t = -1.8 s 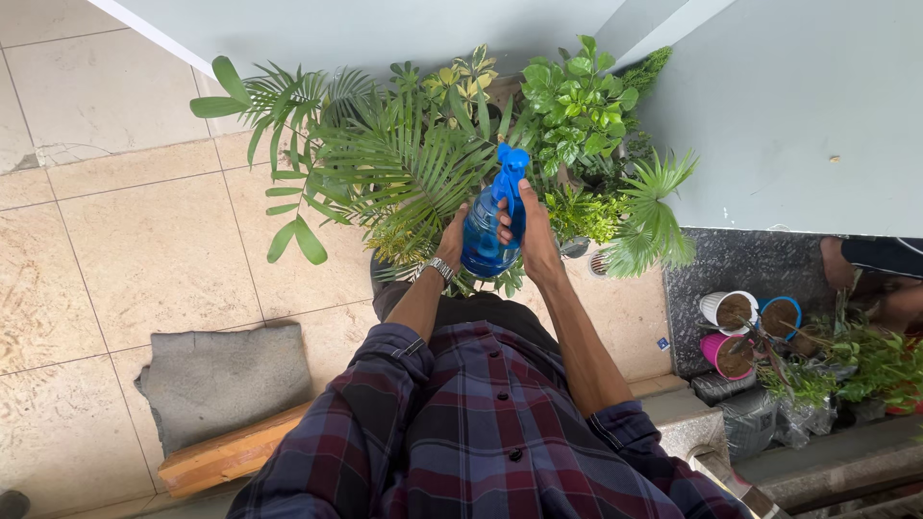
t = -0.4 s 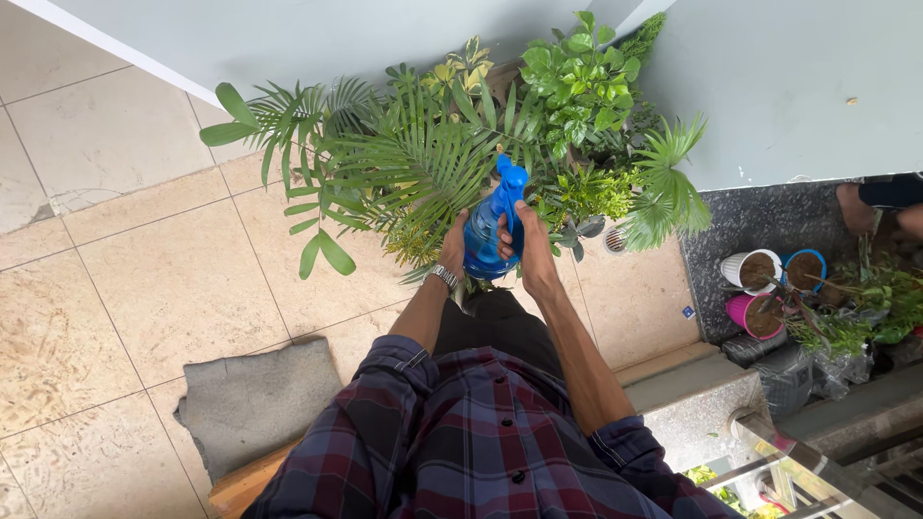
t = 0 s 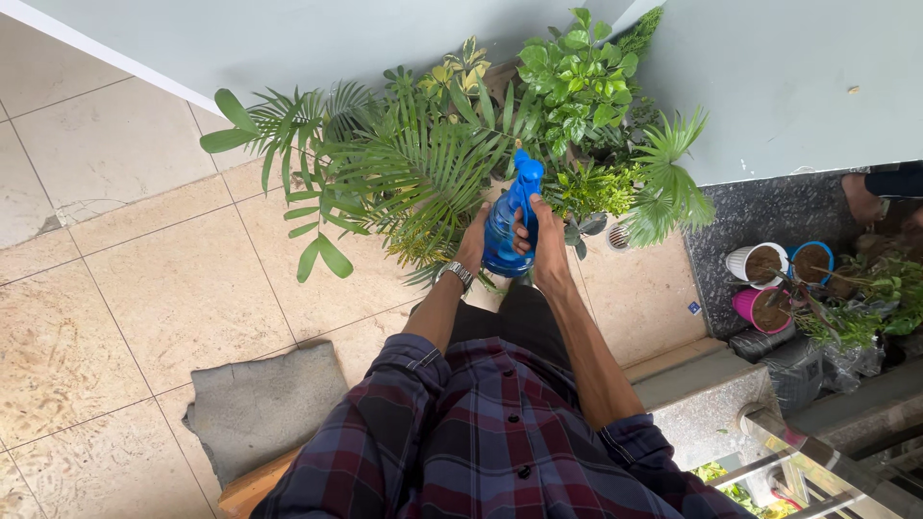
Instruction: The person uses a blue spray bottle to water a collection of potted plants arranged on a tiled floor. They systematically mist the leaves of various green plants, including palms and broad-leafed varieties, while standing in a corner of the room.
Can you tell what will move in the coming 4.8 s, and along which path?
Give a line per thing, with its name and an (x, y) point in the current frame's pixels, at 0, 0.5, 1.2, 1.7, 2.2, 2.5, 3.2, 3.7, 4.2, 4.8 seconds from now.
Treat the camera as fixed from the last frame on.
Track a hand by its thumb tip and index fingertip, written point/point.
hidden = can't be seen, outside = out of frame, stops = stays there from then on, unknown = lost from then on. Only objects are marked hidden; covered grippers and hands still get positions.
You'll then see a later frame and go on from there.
blue spray bottle: (512, 221) (565, 210) (619, 189) (604, 183) (566, 179) (537, 174) (496, 202) (479, 199) (461, 200) (461, 191)
left hand: (484, 204)/(504, 217) (526, 197)/(538, 209) (582, 170)/(600, 186) (585, 152)/(591, 193) (550, 138)/(546, 151) (538, 151)/(536, 162) (494, 184)/(497, 198) (482, 184)/(487, 199) (455, 187)/(464, 202) (460, 178)/(468, 197)
right hand: (538, 196)/(519, 218) (604, 182)/(585, 203) (649, 160)/(626, 187) (615, 157)/(600, 178) (568, 145)/(547, 149) (542, 157)/(524, 179) (500, 190)/(490, 199) (483, 192)/(474, 201) (465, 194)/(456, 209) (469, 189)/(465, 199)

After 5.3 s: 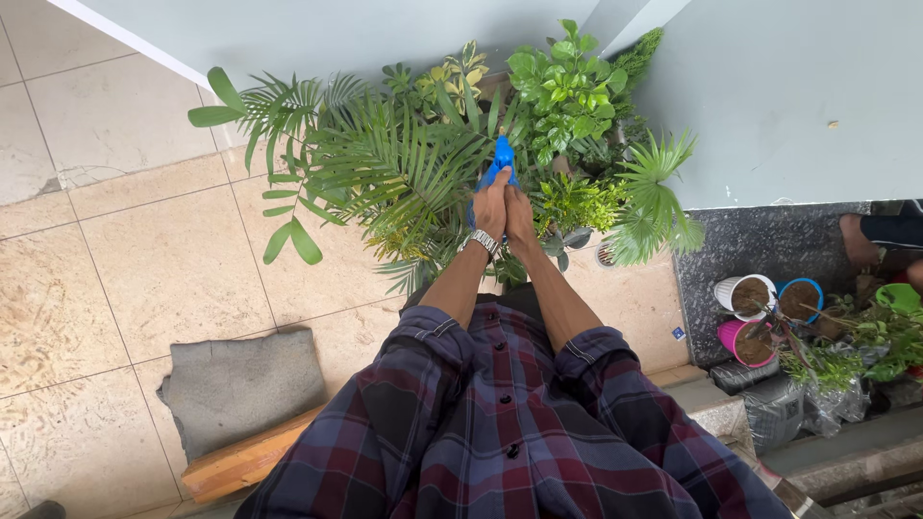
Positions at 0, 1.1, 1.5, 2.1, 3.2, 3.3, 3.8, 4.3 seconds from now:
blue spray bottle: (495, 190) (548, 183) (546, 177) (558, 182) (543, 175) (548, 178) (564, 186) (569, 191)
left hand: (506, 169)/(508, 184) (561, 164)/(550, 180) (565, 162)/(552, 180) (578, 168)/(561, 182) (561, 162)/(551, 179) (564, 168)/(552, 177) (579, 175)/(568, 189) (586, 185)/(573, 201)
right hand: (509, 184)/(495, 189) (563, 171)/(541, 184) (565, 167)/(544, 181) (575, 175)/(558, 188) (560, 163)/(543, 177) (559, 172)/(545, 177) (578, 178)/(559, 186) (582, 190)/(562, 195)

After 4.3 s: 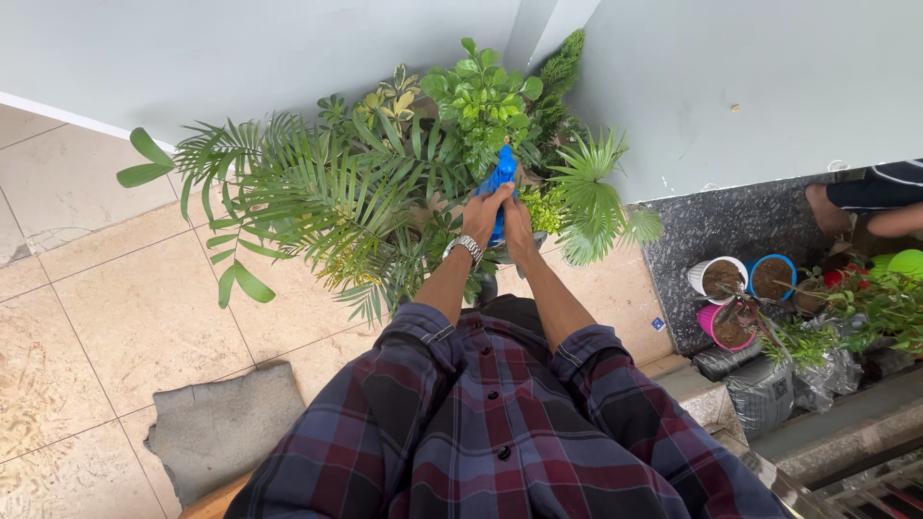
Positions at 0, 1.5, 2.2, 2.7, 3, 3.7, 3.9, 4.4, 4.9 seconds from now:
blue spray bottle: (498, 195) (369, 225) (356, 240) (415, 224) (434, 216) (461, 202) (485, 197) (520, 204) (518, 230)
left hand: (508, 187)/(504, 204) (368, 214)/(376, 225) (350, 226)/(365, 240) (417, 210)/(426, 228) (444, 206)/(445, 220) (472, 188)/(471, 210) (490, 182)/(491, 202) (523, 190)/(520, 213) (518, 217)/(517, 229)
right hand: (510, 192)/(494, 200) (370, 217)/(373, 224) (354, 229)/(364, 241) (427, 215)/(425, 229) (450, 210)/(442, 221) (481, 190)/(466, 209) (501, 189)/(487, 204) (530, 199)/(522, 212) (530, 221)/(516, 236)

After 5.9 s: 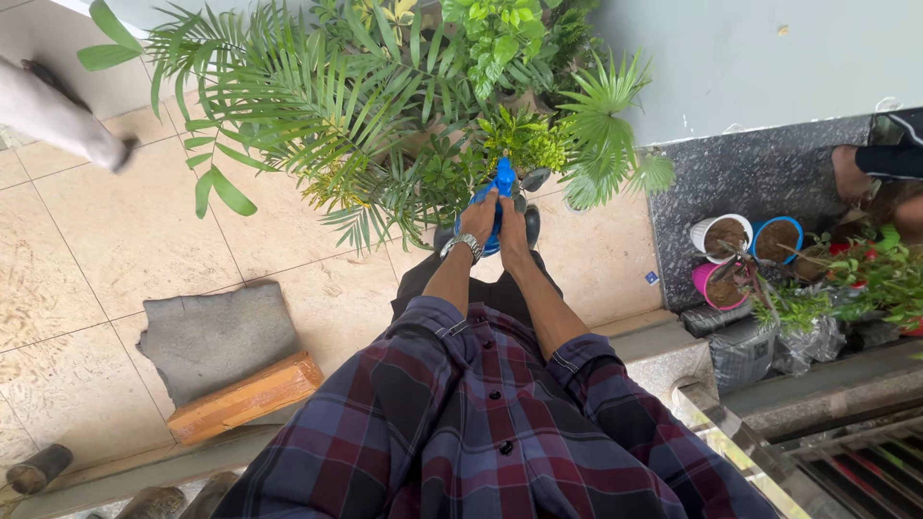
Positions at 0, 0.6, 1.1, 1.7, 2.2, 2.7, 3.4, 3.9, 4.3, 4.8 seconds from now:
blue spray bottle: (492, 209) (551, 191) (568, 175) (575, 124) (596, 91) (561, 131) (503, 119) (456, 138) (431, 167) (389, 161)
left hand: (494, 189)/(490, 206) (558, 173)/(548, 188) (574, 150)/(561, 170) (579, 75)/(558, 112) (598, 46)/(577, 85) (558, 95)/(541, 130) (497, 87)/(490, 120) (446, 114)/(450, 144) (426, 148)/(427, 167) (378, 148)/(395, 177)
right hand: (509, 199)/(492, 213) (565, 183)/(550, 192) (583, 168)/(571, 185) (587, 96)/(576, 117) (615, 62)/(597, 82) (574, 108)/(562, 137) (516, 99)/(502, 116) (460, 120)/(453, 149) (436, 152)/(426, 171) (388, 150)/(386, 168)

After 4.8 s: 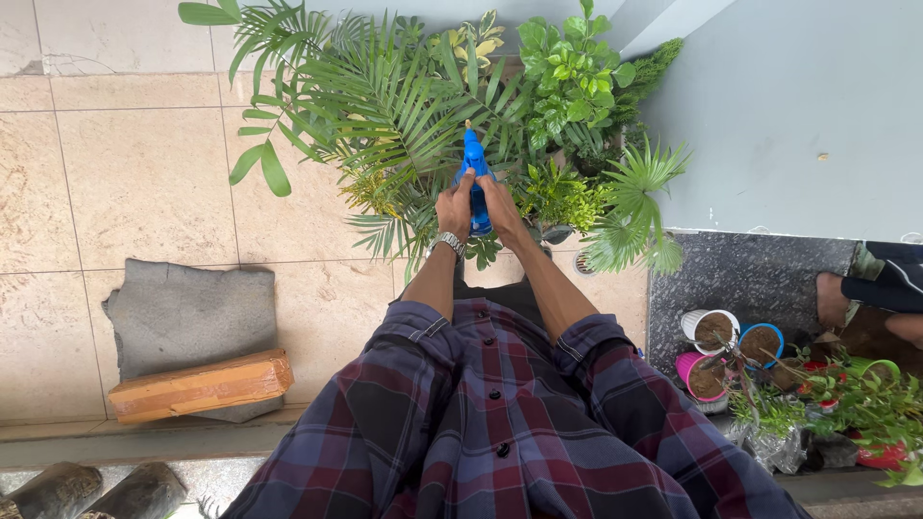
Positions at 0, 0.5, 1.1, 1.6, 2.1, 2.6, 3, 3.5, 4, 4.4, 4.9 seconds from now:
blue spray bottle: (476, 185) (488, 190) (534, 217) (541, 221) (564, 195) (621, 179) (627, 179) (620, 181) (614, 177) (599, 177) (526, 173)
left hand: (470, 170)/(473, 200) (479, 184)/(479, 199) (533, 205)/(527, 214) (541, 202)/(527, 222) (562, 172)/(548, 193) (631, 152)/(607, 166) (638, 155)/(612, 174) (628, 156)/(603, 177) (615, 155)/(597, 181) (603, 155)/(580, 174) (525, 151)/(513, 173)
right hand: (482, 176)/(471, 191) (497, 182)/(484, 193) (549, 216)/(530, 225) (555, 221)/(540, 224) (578, 185)/(557, 186) (634, 166)/(617, 181) (641, 172)/(622, 184) (634, 171)/(616, 179) (624, 166)/(606, 180) (610, 164)/(589, 179) (538, 159)/(522, 177)

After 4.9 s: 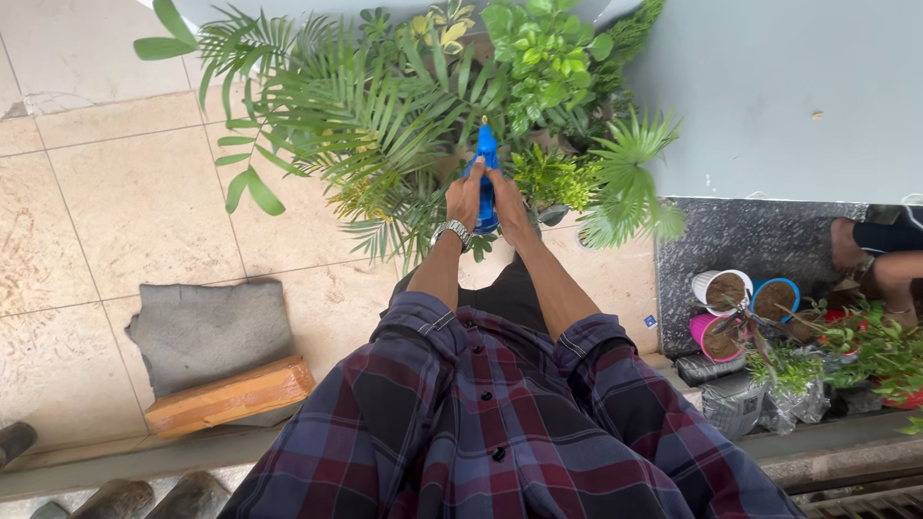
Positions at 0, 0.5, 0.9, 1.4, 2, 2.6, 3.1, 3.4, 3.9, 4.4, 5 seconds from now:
blue spray bottle: (485, 182) (389, 167) (426, 186) (504, 217) (515, 228) (450, 230) (460, 251) (487, 260) (519, 267) (501, 265) (465, 234)
left hand: (480, 160)/(476, 182) (373, 155)/(392, 182) (416, 169)/(421, 194) (503, 202)/(494, 220) (517, 215)/(509, 228) (468, 217)/(461, 221) (480, 242)/(468, 243) (505, 252)/(495, 260) (534, 257)/(520, 265) (516, 253)/(502, 255) (476, 220)/(464, 230)
right hand: (491, 168)/(480, 187) (389, 162)/(387, 176) (424, 176)/(417, 187) (512, 213)/(501, 219) (525, 228)/(510, 224) (474, 245)/(466, 232) (481, 261)/(464, 248) (502, 268)/(486, 258) (532, 275)/(514, 268) (514, 269)/(494, 262) (479, 236)/(461, 233)

